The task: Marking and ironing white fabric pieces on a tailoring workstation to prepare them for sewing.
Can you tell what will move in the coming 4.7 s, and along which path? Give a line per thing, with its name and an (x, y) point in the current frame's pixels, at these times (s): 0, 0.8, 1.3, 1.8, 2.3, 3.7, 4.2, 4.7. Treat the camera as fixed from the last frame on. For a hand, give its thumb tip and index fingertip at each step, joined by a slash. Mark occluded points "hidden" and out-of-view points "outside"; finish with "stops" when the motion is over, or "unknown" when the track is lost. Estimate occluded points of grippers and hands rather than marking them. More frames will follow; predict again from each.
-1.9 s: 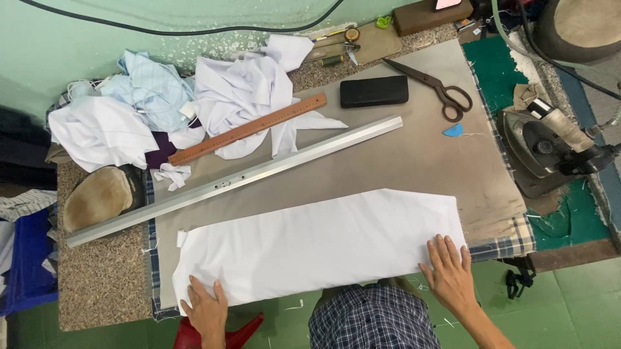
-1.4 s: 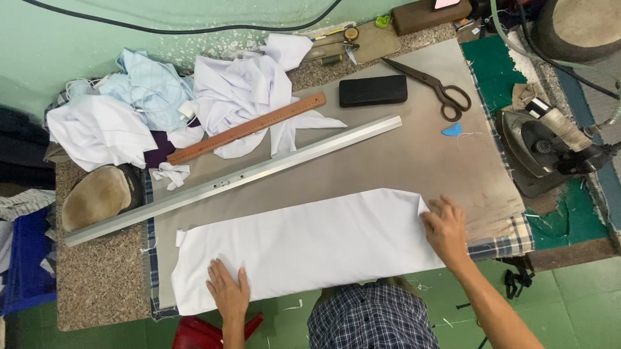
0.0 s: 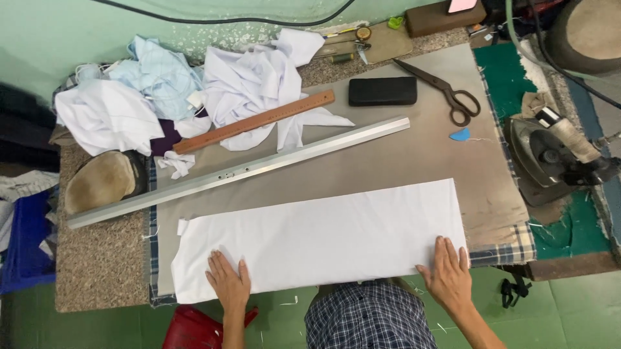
white cut fabric panel: (320, 240) (350, 243) (356, 243) (337, 246) stops
long aluminum ruler: (243, 173) (243, 173) (243, 173) (243, 173) (252, 175) (339, 172) stops
steam iron: (551, 153) (551, 153) (551, 153) (551, 153) (551, 153) (544, 156) (454, 201) (368, 243)
left hand: (242, 262)/(216, 252) (227, 285)/(199, 281) (239, 287)/(211, 279) (238, 228)/(216, 212) (221, 188)/(226, 173) (348, 211)/(339, 196) (374, 254)/(357, 230) (185, 278)/(160, 286)
right hand: (419, 267)/(438, 238) (433, 263)/(452, 236) (442, 265)/(458, 238) (446, 283)/(468, 261) outside (559, 166)/(567, 138) unknown

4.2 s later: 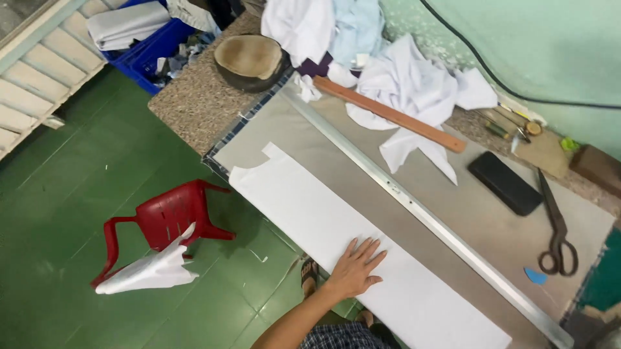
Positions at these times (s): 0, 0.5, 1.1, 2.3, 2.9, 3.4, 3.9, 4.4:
steam iron: (475, 310) (383, 271) (285, 169) (391, 261) outside outside outside outside
left hand: (383, 279)/(386, 251) (240, 162)/(222, 150) (227, 149)/(213, 140) (327, 189)/(322, 167) (324, 186)/(321, 164) (308, 202)/(297, 179) unknown

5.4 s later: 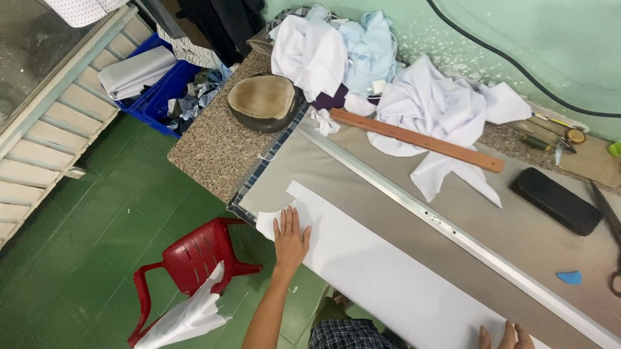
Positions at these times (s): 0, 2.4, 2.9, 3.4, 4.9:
steam iron: hidden hidden hidden (465, 289) (454, 274)
black rectangular case: (556, 201) (496, 343) hidden hidden outside
left hand: (311, 228)/(296, 209) outside/(508, 344) (472, 327)/(485, 310) (286, 191)/(272, 175) (315, 195)/(308, 174)

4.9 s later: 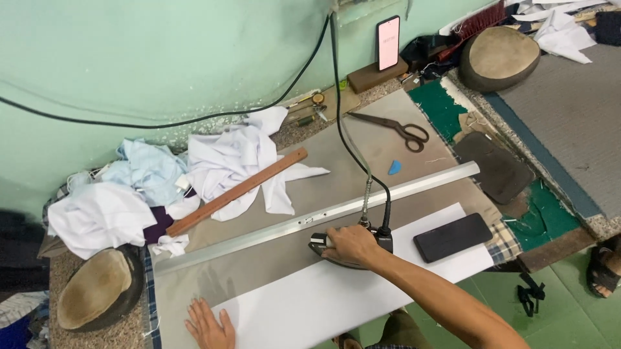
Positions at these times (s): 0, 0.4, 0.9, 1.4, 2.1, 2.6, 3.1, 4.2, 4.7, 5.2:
steam iron: (349, 247) (362, 214) (375, 214) (420, 198) (450, 193) hidden hidden (210, 327) stops
left hand: (222, 308)/(200, 300) (265, 281)/(246, 268) (264, 284)/(243, 271) (308, 219)/(296, 206) (311, 264)/(293, 249) (317, 299)/(296, 284) (195, 334)/(170, 335) outside outside/(176, 347) outside
right hand: (323, 253)/(336, 238) (338, 226)/(347, 207) (353, 226)/(359, 208) (403, 204)/(400, 191) (486, 197)/(465, 178) unknown

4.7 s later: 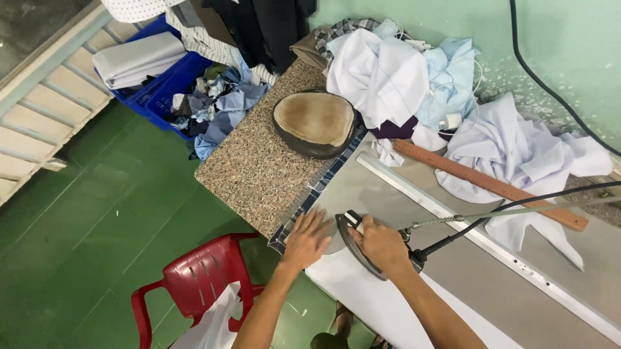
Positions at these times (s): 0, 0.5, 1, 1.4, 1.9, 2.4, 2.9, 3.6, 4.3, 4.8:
steam iron: (374, 244) (379, 247) (370, 229) (373, 235) (431, 292) (437, 292) (437, 292) (422, 289) (386, 249) (413, 277)
left hand: (333, 233)/(331, 219) (317, 233)/(305, 216) (313, 237)/(298, 216) (322, 240)/(308, 218) (356, 246)/(357, 222) (356, 244)/(358, 222) (364, 257)/(368, 233) (355, 249)/(355, 225) (341, 240)/(333, 215) (350, 246)/(355, 224)
right hand: (351, 232)/(367, 230) (353, 233)/(366, 227) (352, 227)/(362, 225) (352, 226)/(363, 223) (408, 282)/(419, 277) (408, 281)/(422, 278) (408, 282)/(421, 277) (396, 281)/(408, 274) (368, 241)/(379, 236) (391, 273)/(404, 270)

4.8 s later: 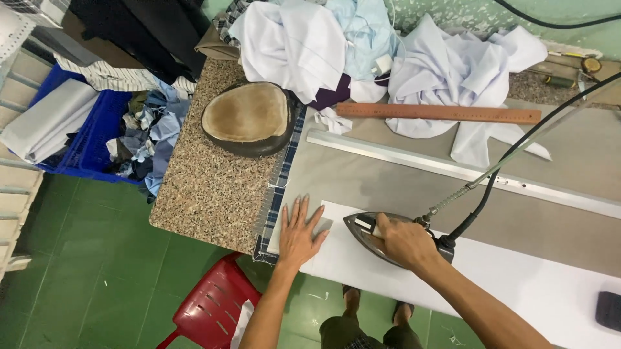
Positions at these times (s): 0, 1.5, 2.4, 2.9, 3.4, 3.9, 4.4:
steam iron: (393, 238) (449, 252) outside outside outside outside outside
left hand: (329, 229)/(325, 205) (324, 226)/(321, 202) (523, 269)/(524, 253) (597, 311)/(590, 289) (527, 269)/(520, 243) (457, 224)/(460, 203) (527, 175)/(515, 183)
right hand: (374, 240)/(385, 231) (416, 237)/(430, 234) outside unknown

